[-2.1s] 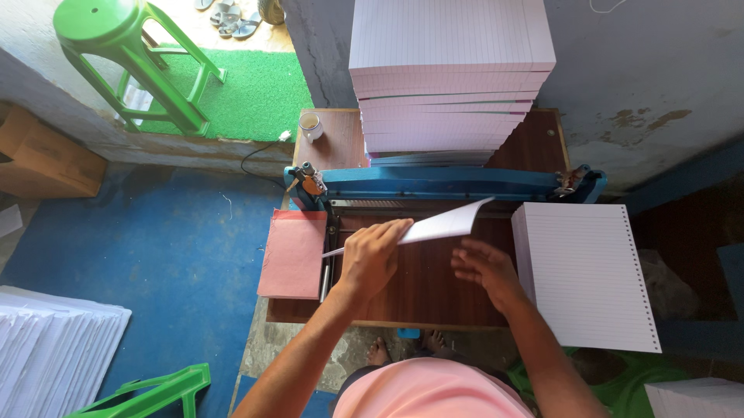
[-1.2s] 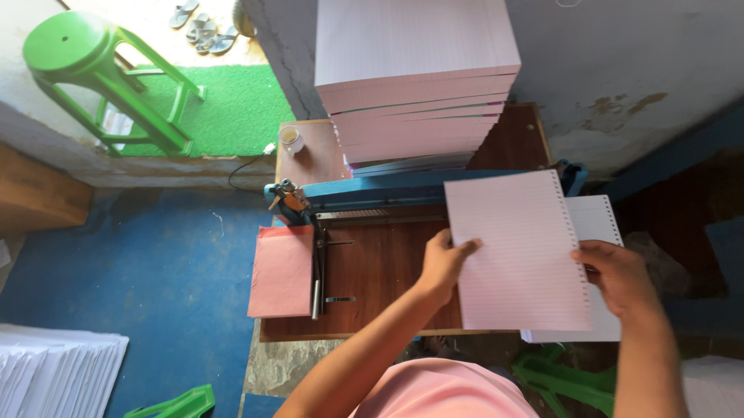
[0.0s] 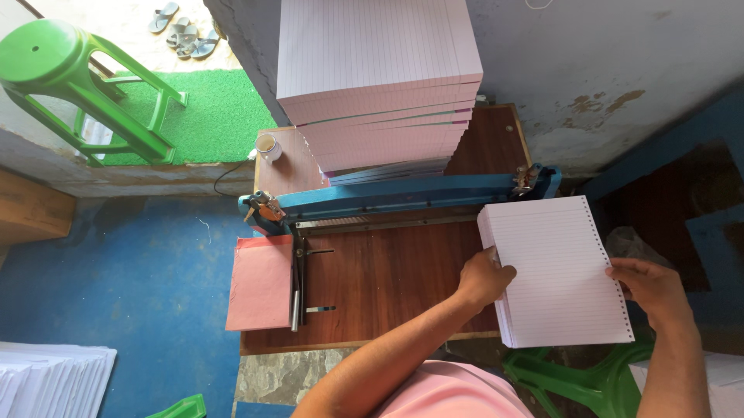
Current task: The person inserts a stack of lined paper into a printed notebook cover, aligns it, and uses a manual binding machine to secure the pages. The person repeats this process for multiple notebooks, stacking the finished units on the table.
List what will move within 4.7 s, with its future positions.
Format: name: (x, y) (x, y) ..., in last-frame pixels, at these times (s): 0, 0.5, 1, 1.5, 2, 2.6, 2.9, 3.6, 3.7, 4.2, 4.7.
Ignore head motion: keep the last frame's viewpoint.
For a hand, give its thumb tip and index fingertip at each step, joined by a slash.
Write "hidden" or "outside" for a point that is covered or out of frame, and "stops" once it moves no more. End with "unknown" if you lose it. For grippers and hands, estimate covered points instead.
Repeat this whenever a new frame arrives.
bundle of lined paper sheets: (556, 272) (555, 272) (557, 273) (527, 288) stops
bundle of lined paper sheets: (378, 39) (378, 39) (378, 39) (378, 39) (378, 39) (378, 39) (378, 33) (380, 30) (378, 30) (375, 50) (384, 55)
left hand: (510, 273)/(506, 264) (513, 273)/(500, 260) (534, 261)/(492, 259) (498, 242)/(504, 254) (454, 225)/(460, 229) (422, 237)/(425, 239) (418, 233)/(422, 233) (413, 231)/(420, 231) (413, 230)/(421, 230) (387, 192)/(403, 191) (369, 184)/(385, 185)
right hand: (609, 272)/(612, 266) (602, 268)/(609, 265) (599, 244)/(591, 261) (615, 220)/(623, 225) (497, 97)/(509, 85) (438, 76)/(442, 69) (443, 74)/(443, 61) (445, 72)/(447, 54) (439, 63)/(447, 52) (418, 88)/(426, 90) (498, 73)/(483, 116)

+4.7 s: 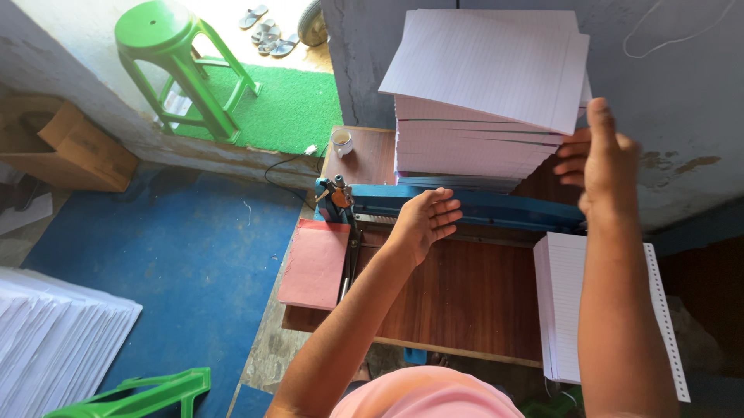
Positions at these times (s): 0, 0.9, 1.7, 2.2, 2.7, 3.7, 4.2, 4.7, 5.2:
bundle of lined paper sheets: (488, 72) (490, 88) (482, 140) (428, 248) (420, 276) (416, 261) stops
left hand: (439, 190)/(451, 195) (418, 90)/(420, 100) (396, 165)/(401, 165) (373, 273)/(377, 267) (375, 294)/(381, 296) (374, 273)/(377, 273) (368, 271)/(373, 273) (369, 279)/(375, 280) (372, 278)/(378, 279)
right hand: (600, 104)/(572, 144) (561, 132)/(544, 142) (536, 200)/(525, 186) (478, 286)/(469, 278) (467, 296)/(459, 299) (459, 272)/(455, 276) (466, 285)/(463, 288) stops

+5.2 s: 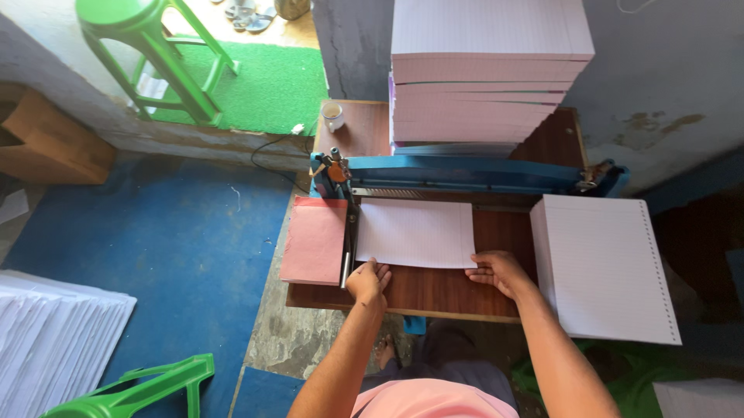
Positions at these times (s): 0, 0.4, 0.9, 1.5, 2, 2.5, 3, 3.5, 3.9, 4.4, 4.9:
bundle of lined paper sheets: (415, 232) (415, 233) (414, 233) (415, 234) (414, 237) (414, 246) (416, 241) (465, 220) (466, 210) (545, 252) (597, 271)
left hand: (371, 252)/(378, 253) (371, 252)/(378, 253) (371, 253)/(376, 254) (370, 252)/(376, 253) (369, 258)/(374, 258) (401, 293)/(393, 284) (410, 270)/(417, 254) (424, 233)/(429, 220) (420, 207)/(421, 205) (498, 242)/(494, 241) (553, 255)/(543, 256)
right hand: (469, 250)/(465, 254) (469, 250)/(467, 253) (469, 251)/(467, 255) (469, 250)/(466, 254) (467, 258)/(465, 262) (470, 272)/(466, 276) (474, 258)/(472, 263) (471, 238)/(475, 216) (500, 224)/(494, 218) (588, 249)/(586, 240) (633, 267)/(639, 258)

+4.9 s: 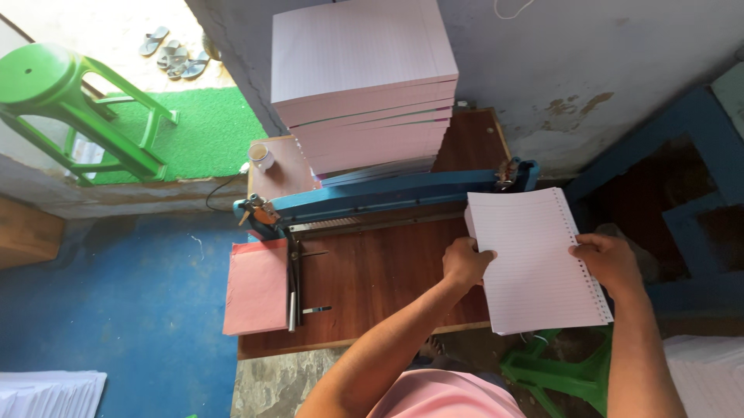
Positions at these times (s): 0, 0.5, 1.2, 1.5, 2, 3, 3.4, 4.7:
bundle of lined paper sheets: (535, 261) (540, 260) (541, 259) (540, 258) (514, 263) stops
left hand: (493, 253)/(486, 256) (499, 259)/(483, 262) (523, 257)/(487, 261) (520, 254)/(499, 258) (461, 220)/(448, 219) (407, 224)/(408, 224) (404, 221)/(405, 221) (401, 227)/(405, 227)
right hand: (571, 249)/(576, 239) (574, 250)/(583, 244) (595, 217)/(564, 242) (583, 221)/(569, 235) (527, 114)/(536, 102) (438, 77)/(437, 64) (442, 77)/(443, 61) (443, 75)/(445, 63)

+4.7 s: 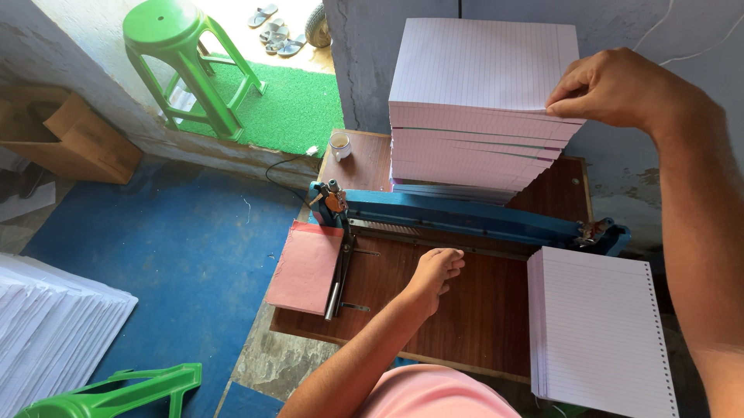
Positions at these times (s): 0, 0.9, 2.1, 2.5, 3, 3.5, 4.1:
bundle of lined paper sheets: (485, 64) (486, 80) (489, 115) (458, 176) (420, 270) (416, 281) (412, 271)
left hand: (459, 252)/(460, 253) (437, 170)/(451, 170) (420, 131)/(428, 141) (389, 213)/(398, 221) (375, 292)/(380, 305) (379, 297)/(387, 303) (376, 280)/(385, 285)
right hand: (555, 115)/(560, 103) (575, 113)/(584, 141) (568, 152)/(556, 152) (520, 236)/(512, 224) (470, 305)/(463, 298) (465, 304)/(460, 308) (468, 300)/(467, 291)

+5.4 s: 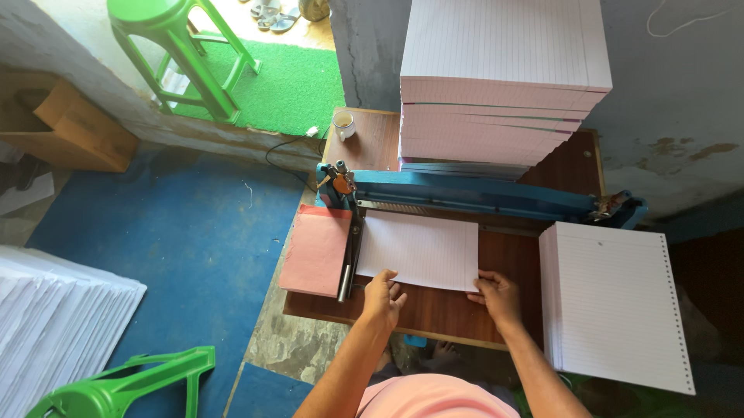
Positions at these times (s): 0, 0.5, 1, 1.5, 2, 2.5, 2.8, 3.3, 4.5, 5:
bundle of lined paper sheets: (418, 250) (420, 249) (421, 249) (421, 249) (420, 249) (420, 254) (426, 255) (461, 233) (516, 253) (582, 299)
left hand: (394, 267)/(390, 269) (397, 269)/(395, 269) (397, 268)/(394, 270) (397, 266)/(395, 268) (391, 275)/(394, 276) (418, 306)/(424, 279) (411, 292)/(428, 271) (424, 251)/(438, 231) (473, 239)/(476, 235) (543, 276)/(539, 276)
right hand: (474, 273)/(471, 267) (475, 273)/(473, 267) (476, 274)/(474, 267) (476, 273)/(474, 266) (474, 272)/(473, 266) (476, 285)/(472, 286) (481, 286)/(478, 285) (483, 259)/(494, 240) (569, 269)/(567, 260) (632, 320)/(636, 310)

